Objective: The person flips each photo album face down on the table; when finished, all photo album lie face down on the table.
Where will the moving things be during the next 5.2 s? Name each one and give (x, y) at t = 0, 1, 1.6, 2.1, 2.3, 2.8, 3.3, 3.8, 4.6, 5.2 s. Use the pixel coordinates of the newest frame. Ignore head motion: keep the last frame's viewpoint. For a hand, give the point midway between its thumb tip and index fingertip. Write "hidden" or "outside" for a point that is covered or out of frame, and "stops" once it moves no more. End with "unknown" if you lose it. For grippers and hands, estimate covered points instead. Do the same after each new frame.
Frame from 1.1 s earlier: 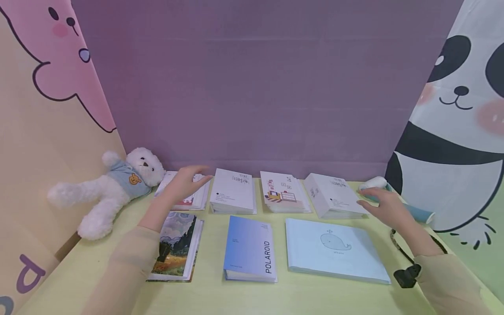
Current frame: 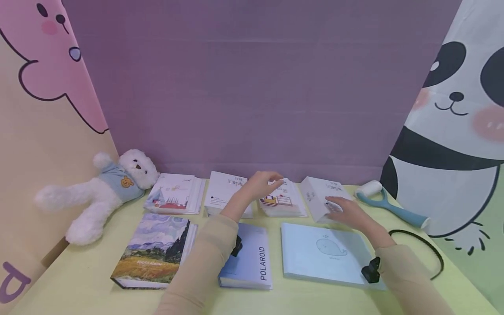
white photo album with small text: (326, 199) (326, 199) (325, 198) (327, 193) (326, 193) (323, 190) (322, 188) (325, 187) (331, 187) (337, 190)
left hand: (292, 180) (324, 205) (325, 211) (324, 205) (324, 203) (322, 194) (325, 191) (325, 191) (334, 196) (335, 212)
right hand: (333, 205) (332, 207) (332, 208) (336, 200) (336, 198) (337, 191) (335, 187) (338, 186) (344, 186) (357, 186)

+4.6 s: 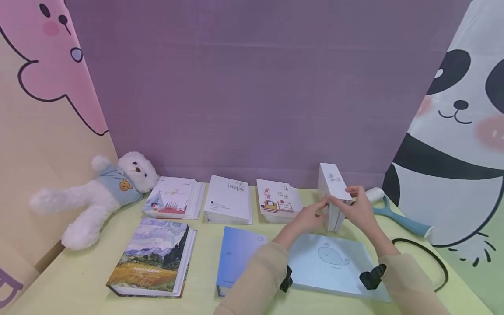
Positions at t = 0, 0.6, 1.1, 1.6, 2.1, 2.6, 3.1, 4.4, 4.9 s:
white photo album with small text: (333, 193) (339, 196) (340, 199) (336, 206) stops
left hand: (336, 203) (337, 219) (334, 223) (330, 224) (329, 223) (330, 223) (319, 205) (273, 202) (269, 208)
right hand: (346, 193) (359, 192) (368, 197) (371, 210) (368, 214) (368, 213) (355, 198) (293, 211) (291, 213)

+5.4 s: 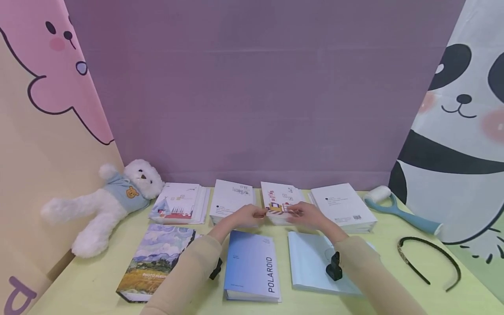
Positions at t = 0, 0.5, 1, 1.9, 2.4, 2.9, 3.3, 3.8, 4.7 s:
cartoon photo album with tan spine: (283, 202) (283, 201) (283, 197) (279, 193) (279, 191) (279, 188) (282, 190) (285, 191) (288, 195)
left hand: (275, 213) (278, 210) (276, 202) (278, 195) (280, 194) (282, 193) (285, 194) (288, 196) (286, 214)
right hand: (295, 212) (294, 211) (293, 207) (291, 200) (289, 194) (292, 184) (295, 190) (298, 188) (305, 191)

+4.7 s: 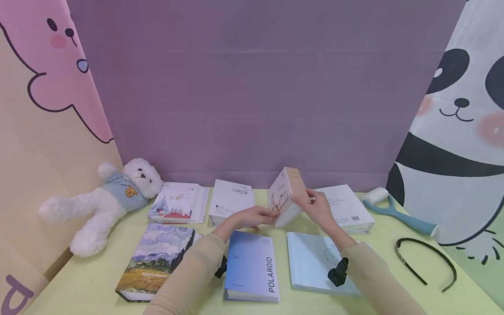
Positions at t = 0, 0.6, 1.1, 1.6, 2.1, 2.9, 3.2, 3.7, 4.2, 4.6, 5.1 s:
cartoon photo album with tan spine: (287, 196) (286, 204) stops
left hand: (285, 214) (278, 217) (276, 218) (277, 217) (278, 218) (278, 218) (276, 214) (254, 199) (223, 197) (222, 205) (223, 209)
right hand: (304, 192) (314, 204) (315, 210) (312, 212) (311, 210) (311, 210) (310, 210) (286, 202) (255, 205) (251, 212) (252, 214)

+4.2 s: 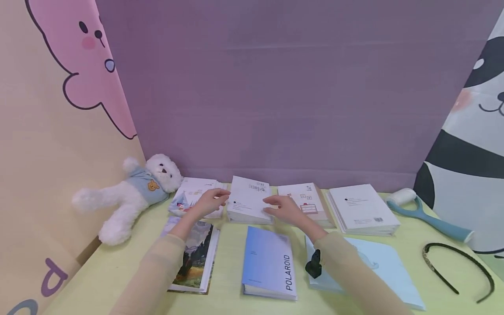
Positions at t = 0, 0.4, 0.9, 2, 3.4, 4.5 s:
white photo album with small text: (250, 199) (250, 199) (250, 199) (248, 195) (247, 190) (259, 195)
left hand: (240, 194) (239, 202) (240, 206) (236, 197) (248, 186) (260, 205)
right hand: (272, 203) (267, 209) (269, 211) (263, 203) (263, 190) (274, 192)

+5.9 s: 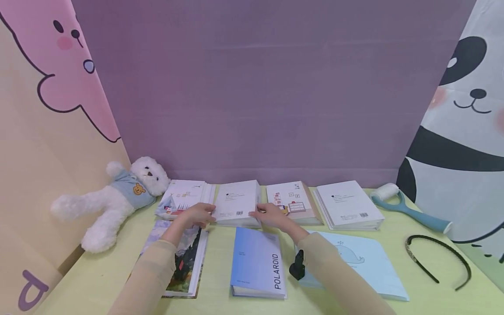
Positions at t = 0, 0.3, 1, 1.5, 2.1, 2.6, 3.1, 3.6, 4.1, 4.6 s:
left hand: (227, 211) (227, 211) (229, 213) (230, 212) (229, 211) (209, 193) (180, 190) (166, 197) (167, 205) (172, 209)
right hand: (261, 211) (263, 206) (264, 204) (263, 204) (265, 207) (253, 196) (222, 186) (198, 186) (197, 197) (197, 211)

